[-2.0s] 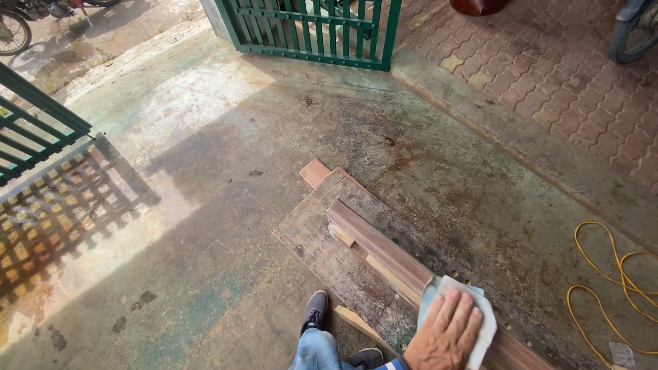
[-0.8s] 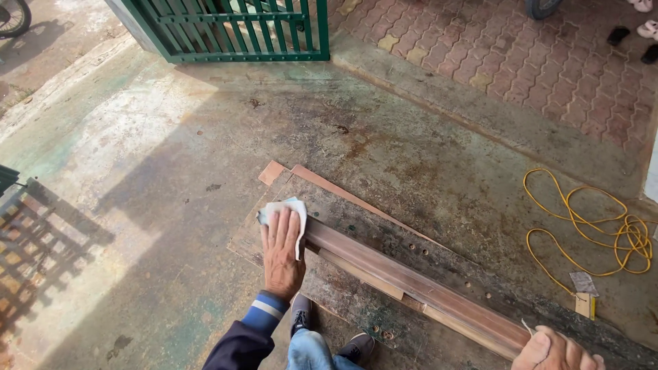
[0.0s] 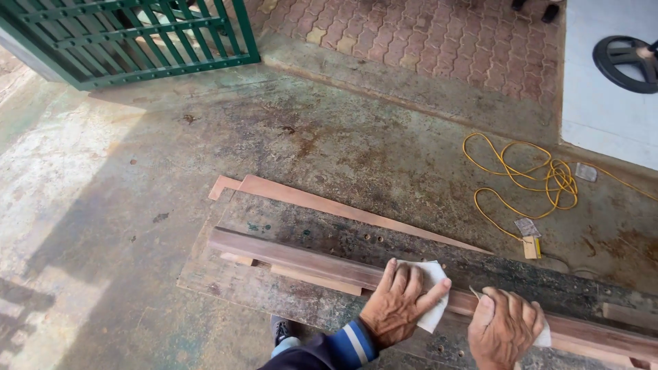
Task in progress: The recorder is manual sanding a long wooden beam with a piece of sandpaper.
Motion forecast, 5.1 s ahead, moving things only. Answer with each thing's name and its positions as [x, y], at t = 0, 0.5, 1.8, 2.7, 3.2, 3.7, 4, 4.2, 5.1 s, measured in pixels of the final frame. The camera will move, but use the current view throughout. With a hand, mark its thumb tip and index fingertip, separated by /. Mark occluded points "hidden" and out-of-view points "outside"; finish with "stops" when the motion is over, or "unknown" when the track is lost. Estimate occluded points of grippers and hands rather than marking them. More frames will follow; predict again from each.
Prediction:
folded white and blue sandpaper: [427, 290] [405, 298] [570, 325] [622, 340] [591, 330] [549, 314] [629, 329] [601, 325] [604, 329]
small gray sandpaper piece: [514, 321] [588, 344] [640, 340] outside outside [652, 339] [657, 339] stops
left hand: [406, 302]/[426, 271] [409, 325]/[429, 292] [565, 352]/[577, 312] [615, 358]/[624, 321] [587, 354]/[598, 314] [562, 339]/[578, 303] [650, 357]/[647, 315] [618, 357]/[635, 317] [605, 358]/[609, 332]
right hand: [486, 295]/[488, 288] [569, 321]/[558, 317] [643, 360]/[644, 318] [649, 356]/[656, 316] outside [649, 356]/[657, 319] [642, 350]/[654, 324] [651, 354]/outside [651, 354]/outside

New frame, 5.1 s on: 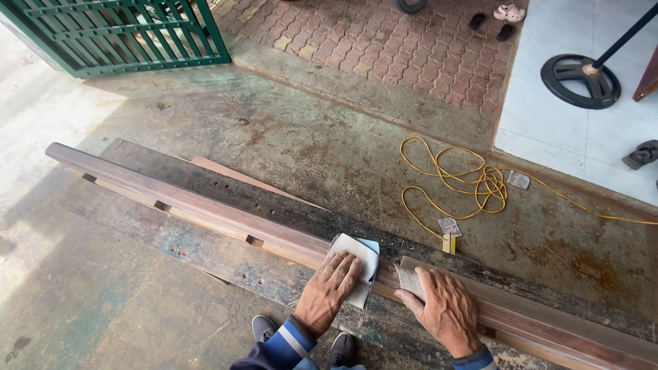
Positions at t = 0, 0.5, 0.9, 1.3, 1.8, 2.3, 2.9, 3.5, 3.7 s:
folded white and blue sandpaper: [354, 263] [343, 266] [315, 246] [299, 244] [305, 244] [326, 256] [352, 262] [367, 277] [289, 240]
small gray sandpaper piece: [411, 282] [408, 283] [411, 282] [418, 287] [443, 299] [443, 300] [439, 294] [408, 288] [405, 288]
left hand: [348, 287]/[357, 266] [338, 295]/[355, 266] [319, 275]/[331, 244] [304, 268]/[310, 237] [316, 275]/[321, 245] [335, 286]/[343, 253] [343, 280]/[347, 249] [356, 294]/[361, 267] [291, 265]/[289, 233]
right hand: [399, 294]/[420, 271] [398, 296]/[418, 270] [397, 296]/[421, 269] [402, 301]/[426, 273] [429, 316]/[453, 285] [426, 316]/[453, 288] [424, 310]/[446, 277] [400, 299]/[413, 266] [391, 306]/[410, 271]

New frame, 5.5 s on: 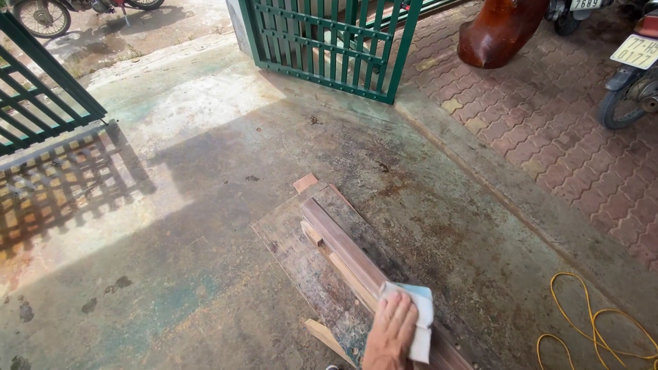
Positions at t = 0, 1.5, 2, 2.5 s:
folded white and blue sandpaper: [410, 313] [315, 203] [309, 193] [309, 201]
left hand: [409, 327]/[411, 307] [339, 229]/[311, 200] [327, 218]/[300, 188] [329, 216]/[304, 196]

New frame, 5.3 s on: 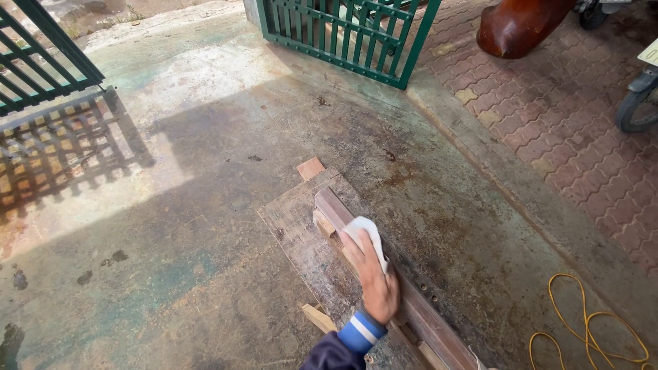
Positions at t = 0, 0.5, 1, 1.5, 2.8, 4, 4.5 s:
folded white and blue sandpaper: [366, 239] [409, 300] [399, 271] [372, 243] outside outside outside
small gray sandpaper piece: hidden hidden outside [463, 366] outside outside outside
left hand: [379, 258]/[357, 227] [414, 320]/[401, 282] [397, 297]/[395, 256] [375, 269]/[375, 230] outside outside outside

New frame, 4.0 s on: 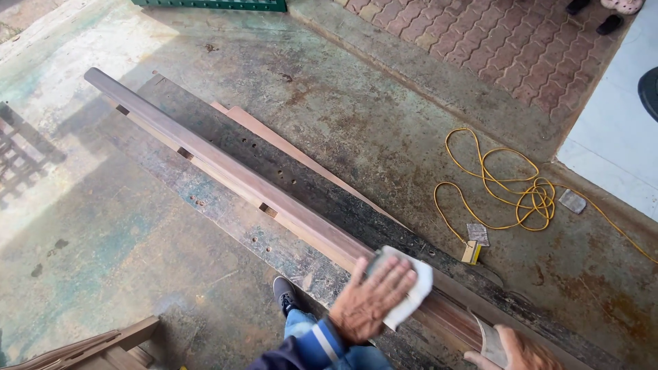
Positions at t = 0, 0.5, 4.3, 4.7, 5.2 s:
folded white and blue sandpaper: [403, 283] [400, 284] [209, 127] [142, 91] [134, 92]
left hand: [383, 304]/[403, 265] [387, 307]/[395, 262] [204, 145]/[208, 116] [161, 103]/[139, 88] [150, 98]/[130, 92]
right hand: [470, 355]/[497, 323] [478, 358]/[509, 329] unknown

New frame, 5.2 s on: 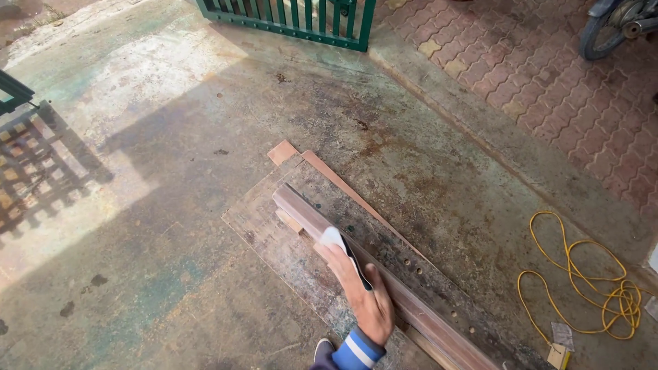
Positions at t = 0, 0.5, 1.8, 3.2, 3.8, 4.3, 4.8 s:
folded white and blue sandpaper: [339, 250] [363, 261] [356, 222] [454, 361] outside outside [403, 328]
small gray sandpaper piece: hidden outside [329, 265] hidden [363, 279] [374, 292] hidden
left hand: [368, 267]/[329, 244] [384, 271]/[351, 249] [342, 216]/[353, 216] unknown

